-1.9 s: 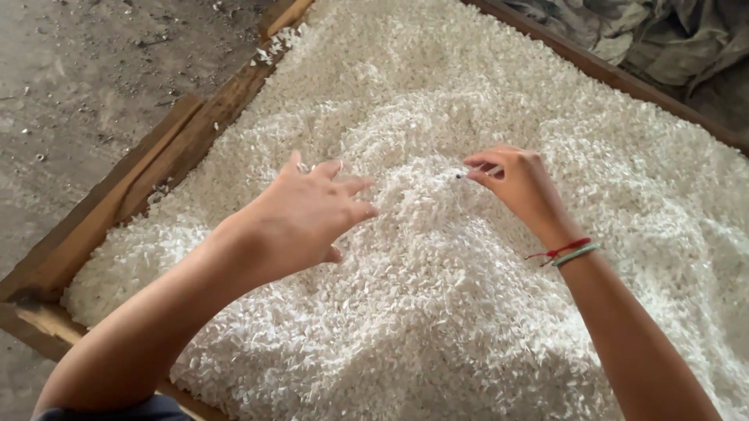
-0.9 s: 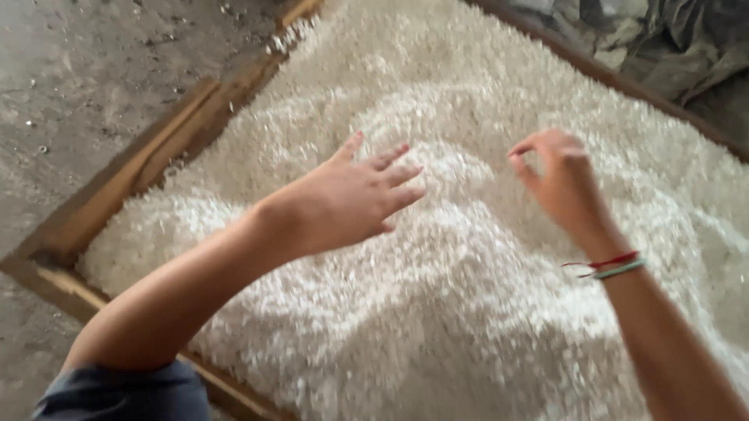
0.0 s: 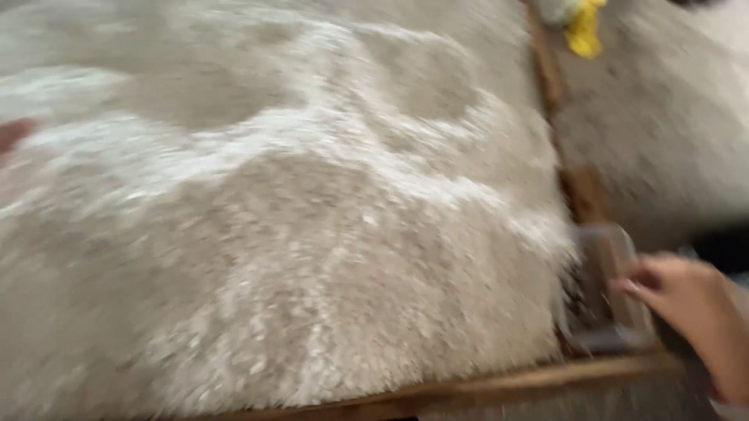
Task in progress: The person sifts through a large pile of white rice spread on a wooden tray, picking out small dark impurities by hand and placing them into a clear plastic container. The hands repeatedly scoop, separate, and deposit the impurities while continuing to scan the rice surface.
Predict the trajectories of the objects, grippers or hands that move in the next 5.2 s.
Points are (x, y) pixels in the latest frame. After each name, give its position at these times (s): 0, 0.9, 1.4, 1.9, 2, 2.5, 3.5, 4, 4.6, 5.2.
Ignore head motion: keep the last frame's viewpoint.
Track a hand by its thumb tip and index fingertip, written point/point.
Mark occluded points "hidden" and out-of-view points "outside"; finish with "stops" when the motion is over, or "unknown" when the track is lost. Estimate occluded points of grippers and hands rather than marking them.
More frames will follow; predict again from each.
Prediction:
handful of white rice: hidden hidden (303, 89) (293, 105) (283, 108) (309, 94) (376, 106) hidden hidden hidden
left hand: (21, 143)/(64, 114) (290, 83)/(294, 38) (277, 100)/(294, 61) (253, 81)/(269, 91) (247, 80)/(263, 99) (210, 76)/(229, 87) (147, 135)/(171, 138) (270, 102)/(262, 109) (326, 129)/(337, 107) (302, 140)/(305, 117)
right hand: (618, 286)/(630, 281) (286, 92)/(288, 35) (306, 110)/(306, 73) (326, 81)/(336, 88) (301, 78)/(341, 75) (292, 71)/(304, 89) (366, 81)/(389, 118) (350, 84)/(355, 78) (326, 66)/(336, 86) (319, 66)/(326, 78)

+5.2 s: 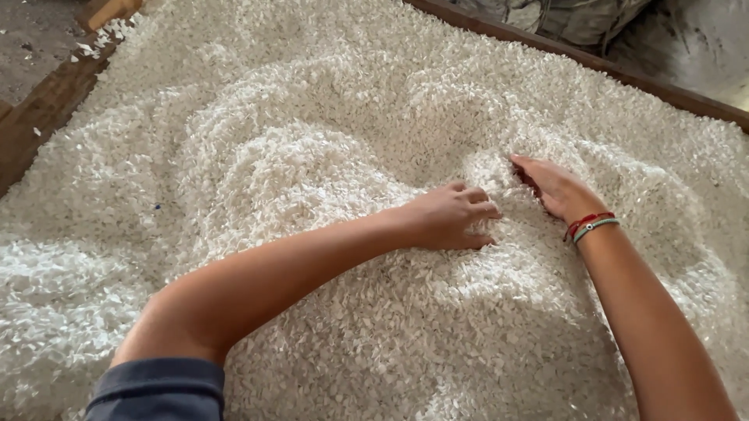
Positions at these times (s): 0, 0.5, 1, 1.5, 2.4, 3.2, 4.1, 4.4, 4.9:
handful of white rice: (501, 173) (517, 174) (540, 208) (539, 277) (497, 420) outside outside outside hidden
handful of white rice: hidden hidden (448, 197) (423, 208) hidden hidden hidden hidden hidden
left hand: (492, 244)/(497, 217) (479, 240)/(495, 212) (450, 207)/(452, 202) (435, 189)/(434, 199) (368, 268)/(400, 257) outside outside outside outside
right hand: (513, 159)/(509, 167) (546, 151)/(532, 167) (570, 196)/(540, 203) (574, 268)/(543, 276) (527, 410)/(481, 389) (561, 411)/(470, 417) (546, 416)/(459, 411) outside outside

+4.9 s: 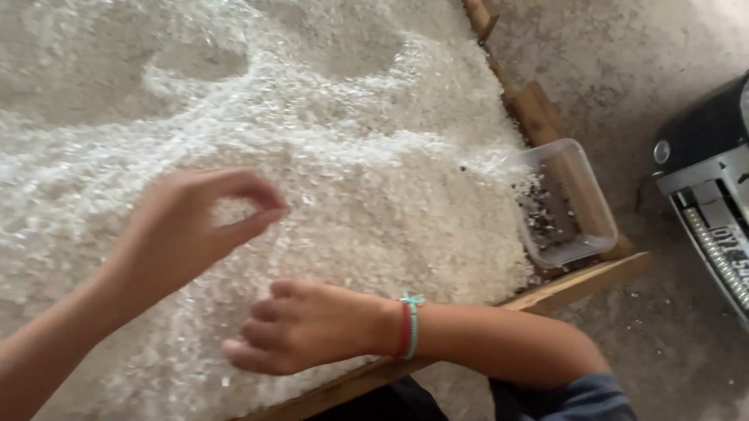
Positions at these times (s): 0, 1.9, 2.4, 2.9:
left hand: (281, 220)/(286, 210) (532, 196)/(522, 197) (566, 181)/(558, 187) (492, 138)/(497, 148)

